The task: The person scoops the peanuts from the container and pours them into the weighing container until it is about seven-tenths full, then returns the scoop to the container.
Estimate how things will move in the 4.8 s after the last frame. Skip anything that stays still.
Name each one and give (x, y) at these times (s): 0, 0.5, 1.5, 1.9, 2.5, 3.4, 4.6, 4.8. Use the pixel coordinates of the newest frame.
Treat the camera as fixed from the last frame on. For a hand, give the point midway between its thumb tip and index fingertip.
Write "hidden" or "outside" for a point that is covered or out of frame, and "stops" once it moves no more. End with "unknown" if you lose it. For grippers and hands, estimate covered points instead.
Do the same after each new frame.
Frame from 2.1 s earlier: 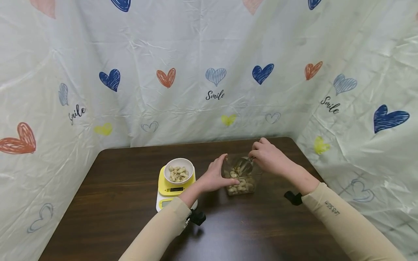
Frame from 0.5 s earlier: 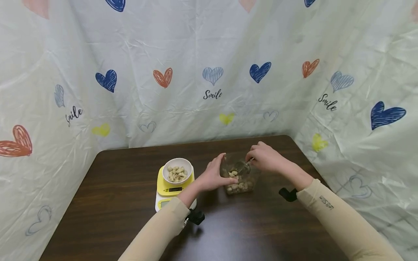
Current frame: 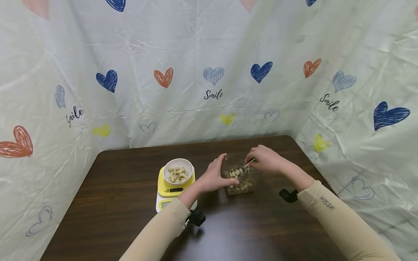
metal scoop: (242, 169) (244, 166) (247, 165) (247, 164) (247, 164) (253, 160) (252, 156) (248, 153)
right hand: (252, 166) (258, 160) (264, 161) (264, 159) (264, 160) (272, 157) (271, 155) (268, 152)

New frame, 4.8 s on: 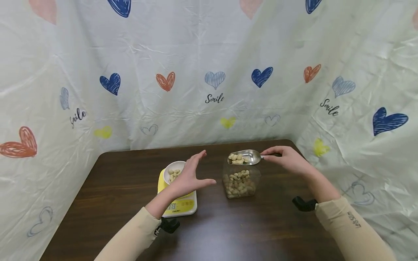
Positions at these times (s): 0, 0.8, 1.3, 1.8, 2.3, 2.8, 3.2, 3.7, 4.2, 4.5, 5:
metal scoop: (249, 157) (219, 156) (205, 157) (200, 160) (199, 159) (202, 157) (211, 155) (240, 150) (247, 162) (248, 167) (242, 172)
left hand: (216, 166) (175, 170) (177, 174) (178, 175) (178, 175) (178, 175) (178, 175) (185, 165) (226, 170) (236, 170) (237, 170)
right hand: (268, 156) (239, 154) (224, 156) (216, 156) (215, 154) (220, 153) (230, 152) (260, 149) (265, 157) (263, 160) (254, 167)

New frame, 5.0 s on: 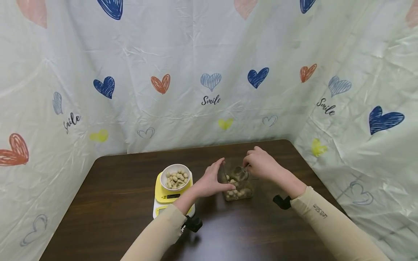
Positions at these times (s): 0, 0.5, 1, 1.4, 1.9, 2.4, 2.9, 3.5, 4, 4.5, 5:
metal scoop: (239, 174) (240, 173) (241, 165) (243, 166) (245, 169) (249, 166) (253, 163) (243, 158) (224, 160) (205, 163) (195, 164)
right hand: (251, 169) (254, 167) (258, 161) (260, 163) (262, 165) (268, 163) (272, 162) (263, 157) (244, 158) (224, 160) (211, 159)

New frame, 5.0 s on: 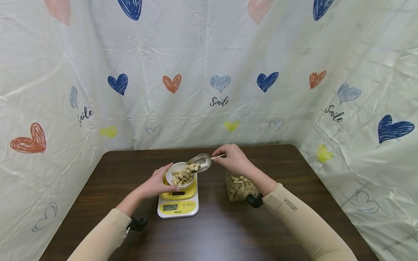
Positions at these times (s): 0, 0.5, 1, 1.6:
metal scoop: (202, 162) (202, 161) (214, 156) (253, 158)
right hand: (218, 159) (219, 156) (233, 151) (272, 153)

